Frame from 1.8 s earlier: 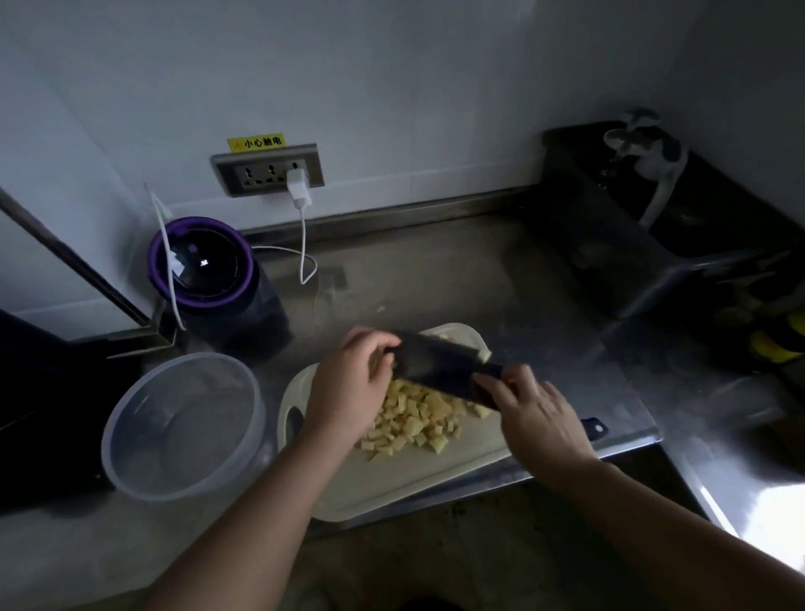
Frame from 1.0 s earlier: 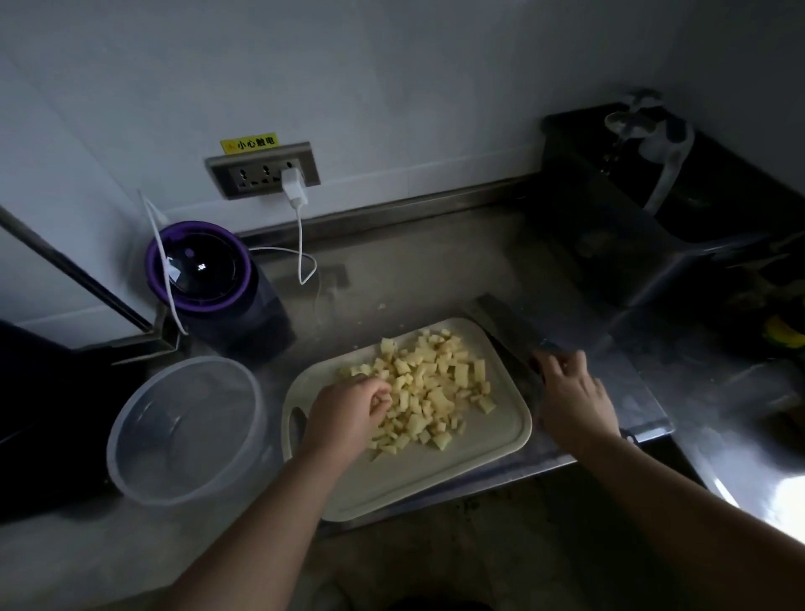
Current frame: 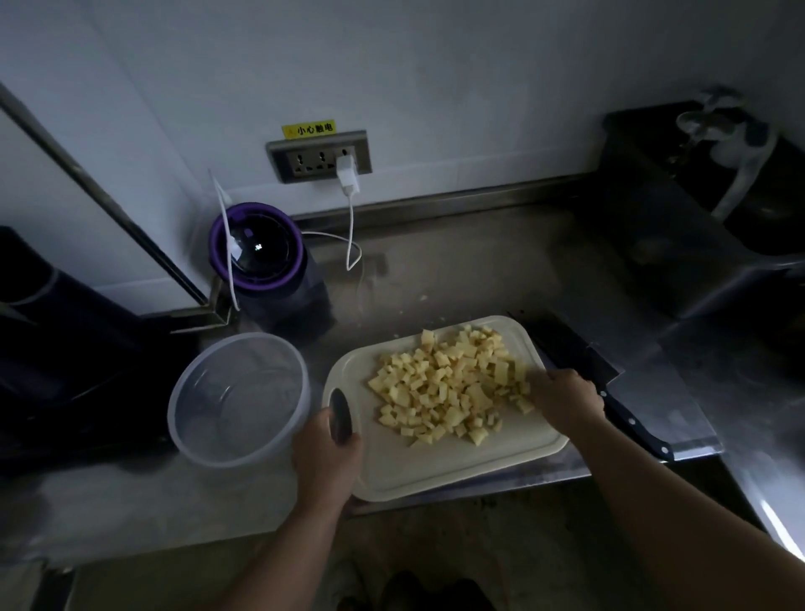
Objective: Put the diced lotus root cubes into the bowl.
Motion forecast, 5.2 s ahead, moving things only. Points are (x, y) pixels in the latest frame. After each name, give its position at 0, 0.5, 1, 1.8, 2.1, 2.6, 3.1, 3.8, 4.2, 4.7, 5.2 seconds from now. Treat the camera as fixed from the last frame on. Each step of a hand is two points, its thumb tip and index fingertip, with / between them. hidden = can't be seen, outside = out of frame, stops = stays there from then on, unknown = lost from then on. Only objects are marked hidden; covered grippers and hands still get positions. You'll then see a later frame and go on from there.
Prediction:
cream plastic cutting board: (445, 407) (457, 402) (478, 343) (494, 329) (512, 321) (398, 289) (418, 289) (405, 285) (401, 286) stops
clear plastic bowl: (239, 399) (239, 399) (239, 399) (368, 379) (452, 383) (459, 381) stops
pile of diced lotus root cubes: (450, 384) (467, 381) (546, 362) (545, 341) (576, 319) (414, 268) (426, 264) (409, 253) (407, 257) (406, 264) (393, 260)
left hand: (358, 422)/(352, 430) (358, 440)/(343, 399) (335, 334)/(324, 303) (409, 405)/(420, 389) (493, 412)/(496, 376) (344, 318)/(348, 298) (341, 282)/(347, 267) (325, 276)/(333, 267) stops
right hand: (535, 381)/(547, 389) (552, 388)/(562, 374) (609, 369)/(605, 341) (626, 366)/(635, 338) (633, 368)/(647, 341) (501, 365)/(501, 344) (507, 260)/(479, 249) (479, 271)/(458, 264) (473, 320)/(458, 311) (488, 286)/(468, 274) (450, 347)/(444, 331)

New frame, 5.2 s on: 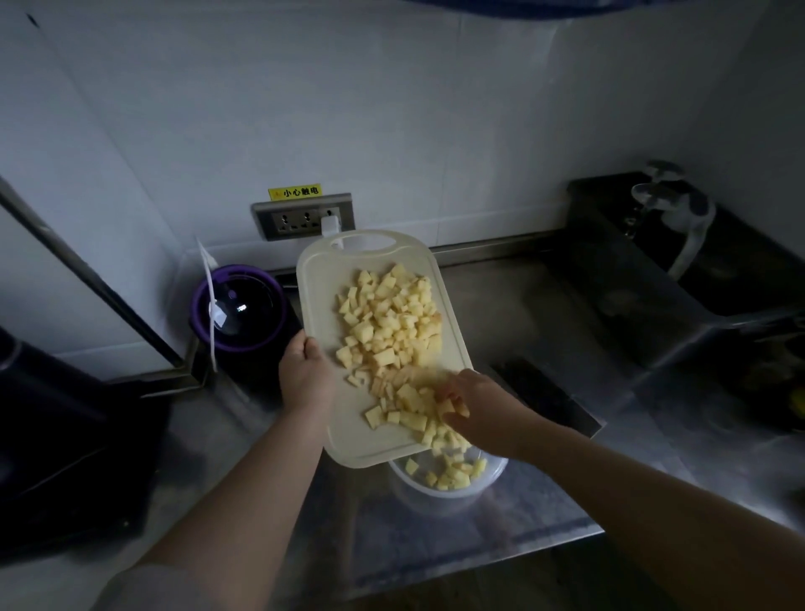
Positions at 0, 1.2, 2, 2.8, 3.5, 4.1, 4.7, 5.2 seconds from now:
pile of diced lotus root cubes: (398, 353) (394, 336) (396, 335) (398, 320) (401, 326) (402, 327) (400, 326) (401, 320)
left hand: (307, 339)/(315, 330) (307, 334)/(308, 321) (305, 332)/(307, 316) (306, 341)/(306, 323) (305, 339)/(303, 324) (306, 338)/(304, 322) (302, 337)/(307, 318) (303, 329)/(292, 307)
right hand: (440, 409)/(433, 391) (431, 459)/(405, 436) (462, 402)/(448, 396) (366, 390)/(350, 359) (441, 476)/(424, 446) (444, 475)/(423, 453) (470, 393)/(448, 369) (434, 275)/(404, 247)

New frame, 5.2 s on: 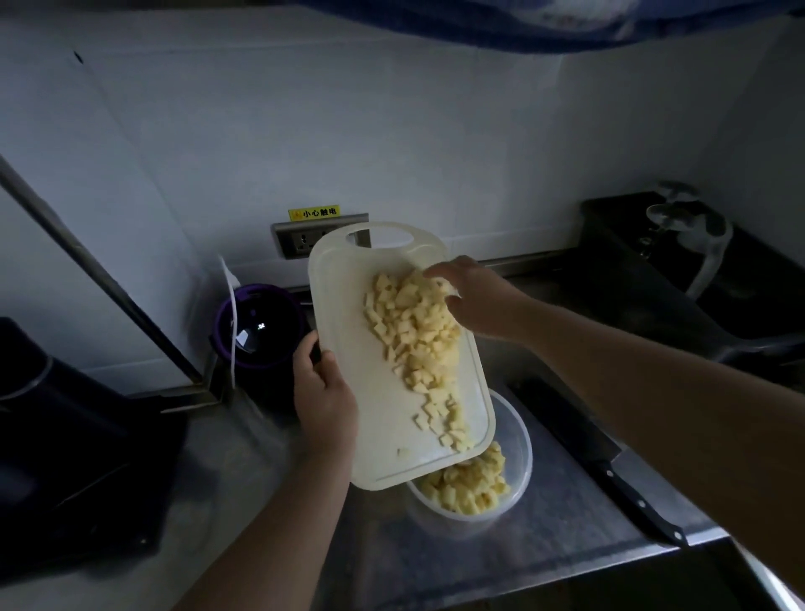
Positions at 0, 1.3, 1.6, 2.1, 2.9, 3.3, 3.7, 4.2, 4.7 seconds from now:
cream plastic cutting board: (399, 355) (394, 352) (397, 351) (408, 351) (403, 344) (419, 338) (421, 342) (423, 338) (420, 333)
pile of diced lotus root cubes: (419, 340) (422, 364) (423, 362) (433, 369) (421, 359) (433, 357) (436, 380) (460, 461) (459, 456)
left hand: (323, 348)/(312, 327) (319, 343)/(315, 319) (321, 342)/(316, 319) (327, 343)/(322, 319) (324, 339)/(319, 315) (340, 334)/(334, 306) (341, 338)/(338, 310) (345, 336)/(341, 308) (343, 332)/(339, 306)
right hand: (451, 296)/(421, 268) (483, 387)/(460, 368) (494, 439)/(463, 415) (463, 336)/(444, 313) (490, 408)/(460, 403) (393, 283)/(393, 242) (388, 335)/(389, 299) (412, 401)/(409, 365) (421, 469)/(419, 427)

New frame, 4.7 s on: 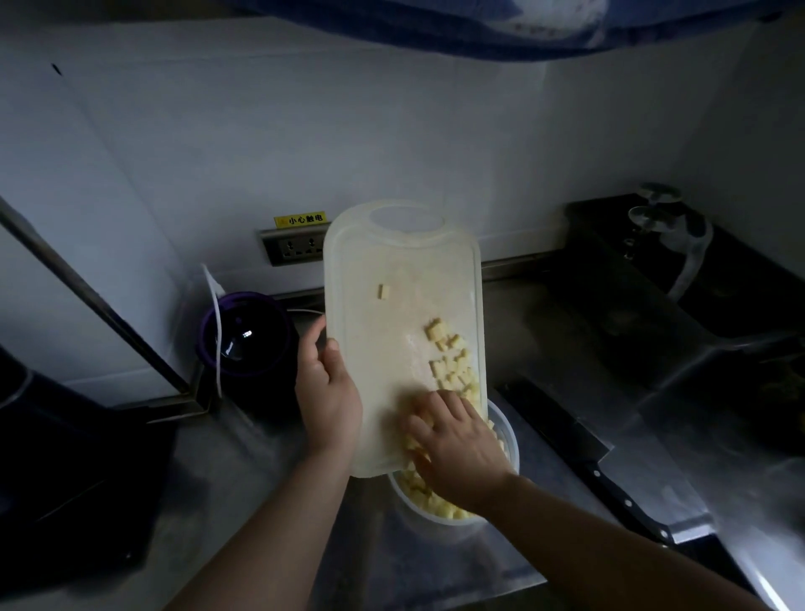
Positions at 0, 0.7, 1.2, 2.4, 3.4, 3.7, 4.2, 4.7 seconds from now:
cream plastic cutting board: (405, 338) (406, 326) (398, 331) (396, 307) (379, 307) (358, 358) (290, 402) (361, 429)
clear plastic bowl: (454, 462) (454, 462) (454, 462) (454, 462) (454, 462) (454, 462) (472, 451) (622, 335)
pile of diced lotus root cubes: (447, 460) (453, 477) (453, 477) (453, 477) (453, 477) (453, 477) (473, 468) (624, 356)
left hand: (327, 339)/(323, 312) (320, 332)/(317, 303) (310, 338)/(309, 310) (302, 327)/(301, 298) (283, 340)/(280, 310) (259, 407)/(274, 388) (186, 489)/(204, 465) (341, 499)/(343, 501)
right hand: (409, 474)/(406, 432) (381, 277)/(379, 259) (430, 347)/(428, 344) (459, 438)/(433, 434) (457, 461)/(444, 445) (495, 474)/(518, 469) (500, 497)/(499, 475) (657, 389)/(650, 366)

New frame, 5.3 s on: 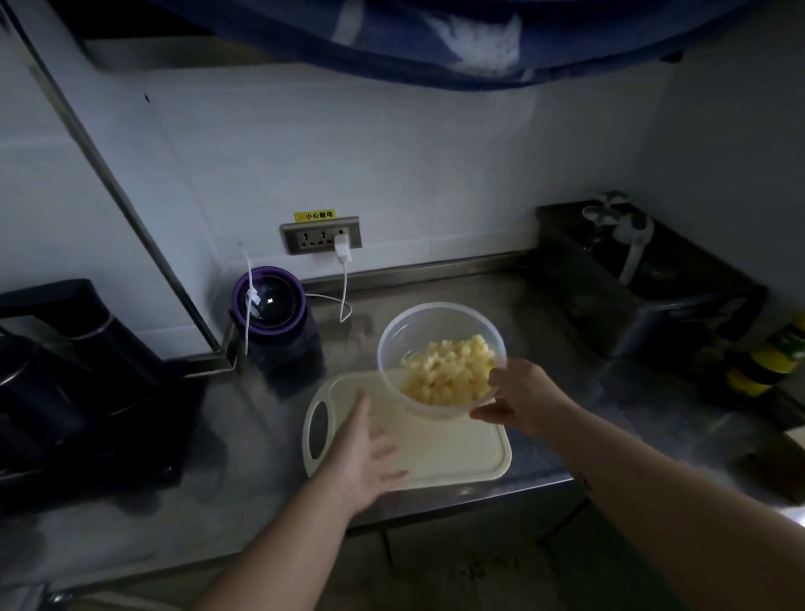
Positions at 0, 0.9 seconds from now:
clear plastic bowl: (441, 360) (374, 395)
pile of diced lotus root cubes: (448, 372) (380, 394)
left hand: (374, 389)/(380, 413) (353, 424)/(357, 418)
right hand: (487, 382)/(481, 373) (554, 425)/(555, 407)

